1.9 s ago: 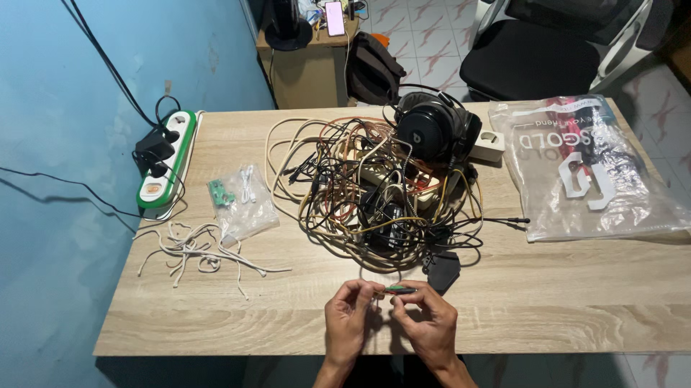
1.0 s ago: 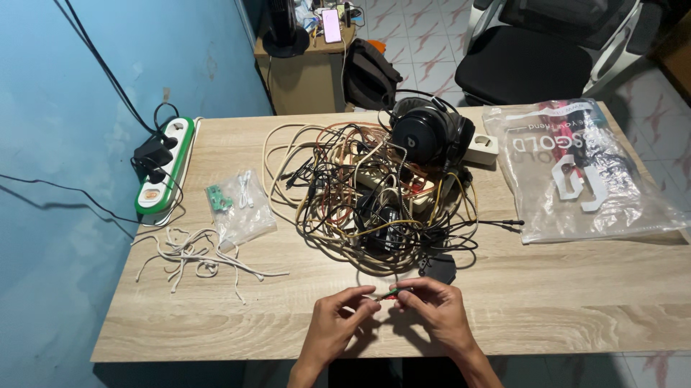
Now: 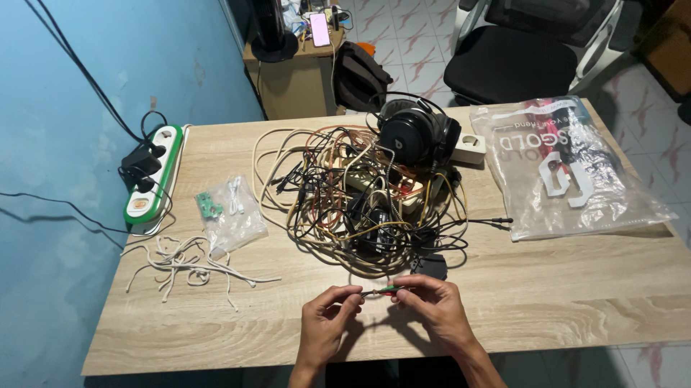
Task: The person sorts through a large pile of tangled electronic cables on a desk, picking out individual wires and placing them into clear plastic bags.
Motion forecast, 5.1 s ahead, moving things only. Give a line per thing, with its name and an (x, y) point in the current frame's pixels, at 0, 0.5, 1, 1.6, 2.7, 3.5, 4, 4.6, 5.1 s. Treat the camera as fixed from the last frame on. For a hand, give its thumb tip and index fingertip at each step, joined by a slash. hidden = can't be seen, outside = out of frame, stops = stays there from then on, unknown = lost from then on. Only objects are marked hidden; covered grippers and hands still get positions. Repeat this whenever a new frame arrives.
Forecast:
short black cable with red and green plugs: (379, 291) (345, 288) (330, 269) (349, 274) (415, 203) (377, 215) hidden hidden hidden
small clear zip bag of parts: (231, 216) (231, 216) (231, 216) (232, 214) (362, 245) (382, 227) (364, 200) (362, 193) (350, 205)
left hand: (359, 298)/(362, 288) (332, 291)/(340, 287) (272, 273)/(264, 258) (214, 220)/(212, 214) (338, 230)/(369, 221) (369, 209)/(386, 199) (326, 187)/(358, 164) (363, 253)/(335, 195) (372, 256)/(372, 236)
right hand: (401, 294)/(394, 283) (371, 288)/(365, 277) (355, 272)/(353, 260) (376, 279)/(373, 265) (438, 193)/(424, 173) (386, 210)/(380, 206) (398, 236)/(388, 189) (386, 197)/(374, 196) (386, 232)/(384, 230)

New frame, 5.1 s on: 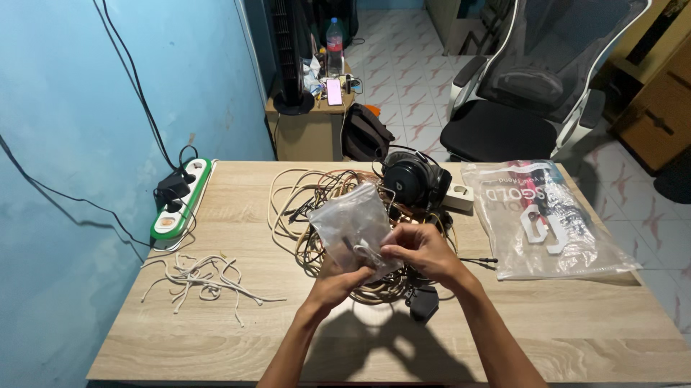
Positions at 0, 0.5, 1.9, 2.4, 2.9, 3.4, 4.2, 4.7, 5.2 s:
small clear zip bag of parts: (354, 230) (360, 242) (362, 264) (365, 262) (357, 270) (361, 273) (369, 326) (365, 332) (363, 332)
left hand: (371, 272)/(372, 255) (369, 281)/(371, 254) (368, 296)/(365, 277) (347, 282)/(351, 282) (358, 302)/(354, 279) (361, 307)/(365, 304) (348, 308)/(351, 300) (351, 305)/(354, 299) (350, 302)/(352, 297)
right hand: (384, 251)/(383, 249) (385, 266)/(385, 263) (367, 302)/(368, 291) (382, 294)/(379, 283) (382, 297)/(377, 294) (382, 300)/(384, 292) (393, 301)/(388, 308) (380, 327)/(373, 306) (380, 329)/(377, 317)

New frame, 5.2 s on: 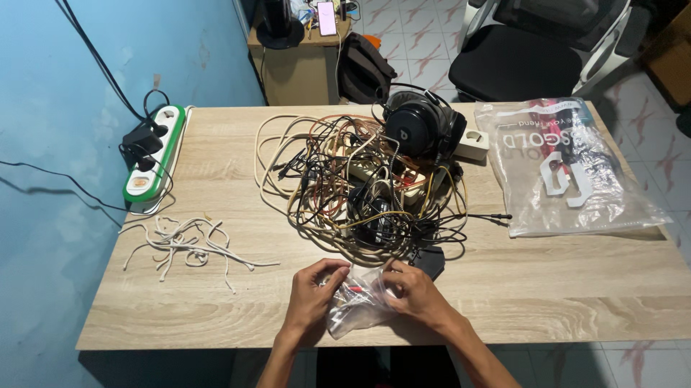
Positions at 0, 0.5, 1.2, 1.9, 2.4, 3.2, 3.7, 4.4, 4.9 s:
left hand: (347, 271)/(349, 265) (338, 292)/(344, 272) (327, 295)/(338, 259) (343, 286)/(346, 270) (350, 273)/(350, 261) (353, 286)/(347, 255) (352, 289)/(347, 258) (352, 290)/(352, 274) (355, 296)/(354, 279)
right hand: (379, 296)/(375, 285) (383, 299)/(376, 283) (386, 297)/(371, 278) (374, 305)/(368, 298) (372, 297)/(368, 290) (373, 289)/(371, 284) (375, 288)/(373, 288) (377, 288)/(371, 272) (380, 290)/(375, 271)

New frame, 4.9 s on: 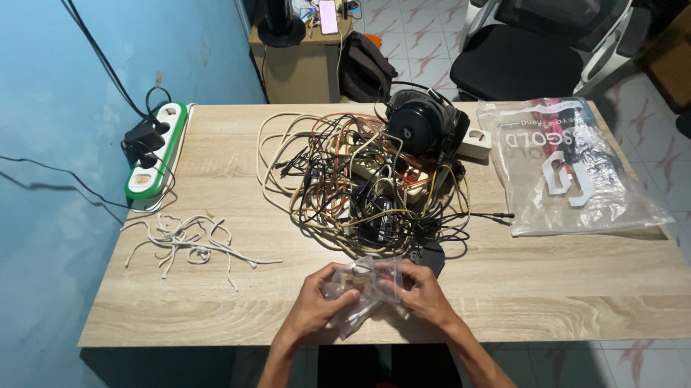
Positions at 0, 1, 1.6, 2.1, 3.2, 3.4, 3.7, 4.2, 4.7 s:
short black cable with red and green plugs: hidden (379, 294) hidden hidden hidden (365, 291) (358, 296) (347, 303) (341, 300)
small clear zip bag of parts: (365, 293) (362, 296) (354, 288) (348, 286) (349, 287) (352, 284) (352, 290) (353, 292) (349, 283)
left hand: (357, 293)/(357, 276) (347, 288)/(350, 279) (340, 280)/(344, 263) (338, 275)/(346, 260) (338, 259)/(339, 257) (335, 263)/(333, 247) (335, 264)/(338, 254) (337, 262)/(342, 257) (332, 264)/(330, 242)
right hand: (383, 288)/(377, 269) (393, 304)/(375, 291) (391, 305)/(370, 285) (382, 307)/(361, 284) (366, 302)/(359, 286) (375, 317)/(367, 286) (370, 306)/(361, 289) (366, 305)/(363, 290) (367, 303)/(359, 277)

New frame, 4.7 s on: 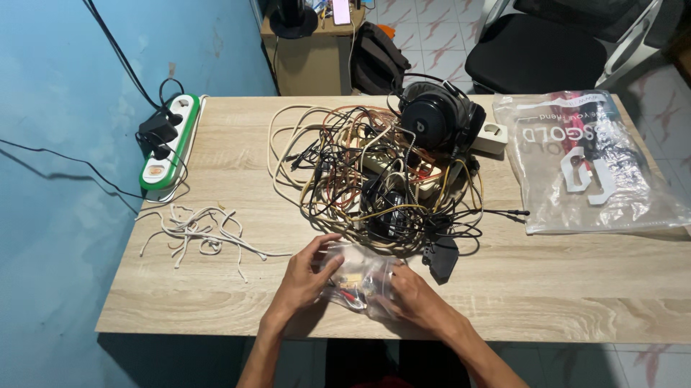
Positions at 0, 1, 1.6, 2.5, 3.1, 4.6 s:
short black cable with red and green plugs: (350, 295) (350, 293) (353, 302) (337, 300) (321, 304) hidden
small clear zip bag of parts: (358, 279) (360, 278) (359, 285) (349, 285) (336, 292) (241, 172)
left hand: (341, 260)/(339, 237) (341, 286)/(341, 270) (341, 298)/(339, 288) (324, 297)/(322, 269) (306, 294)/(313, 270) (251, 188)/(251, 174)
right hand: (376, 299)/(368, 273) (380, 289)/(369, 271) (371, 285)/(373, 279) (393, 287)/(384, 275) (358, 298)/(368, 289) (284, 222)/(274, 198)

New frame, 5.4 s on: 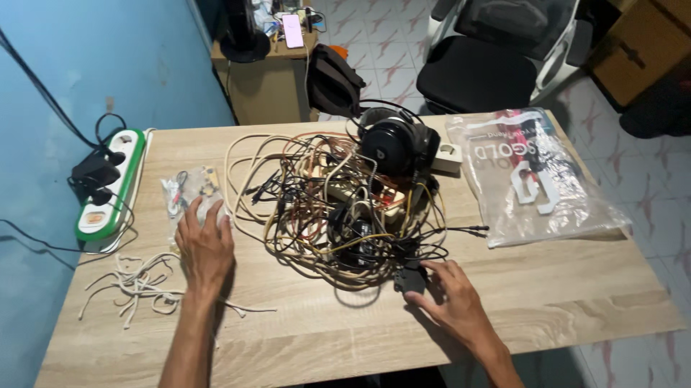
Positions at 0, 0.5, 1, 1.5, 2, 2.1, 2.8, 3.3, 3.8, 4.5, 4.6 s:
thin yellow cable: (369, 237) (369, 237) (369, 237) (369, 237) (369, 237) (369, 237) (344, 239) (331, 213) (329, 266) (346, 275) (345, 274)
left hand: (226, 217)/(219, 203) (343, 278)/(333, 255) (368, 298)/(356, 295) (293, 271)/(284, 269) (289, 276)/(289, 271) (290, 262)/(288, 256) (251, 200)/(253, 204) (295, 212)/(304, 204) (323, 276)/(325, 250) (347, 286)/(342, 261) (346, 282)/(342, 259)
right hand: (410, 297)/(423, 261) (411, 296)/(422, 272) (423, 265)/(418, 240) (457, 242)/(457, 236) (439, 269)/(436, 253) (438, 261)/(436, 250) (388, 264)/(383, 256) (368, 241)/(363, 219) (345, 283)/(344, 272) (357, 309)/(354, 302) (358, 307)/(356, 302)

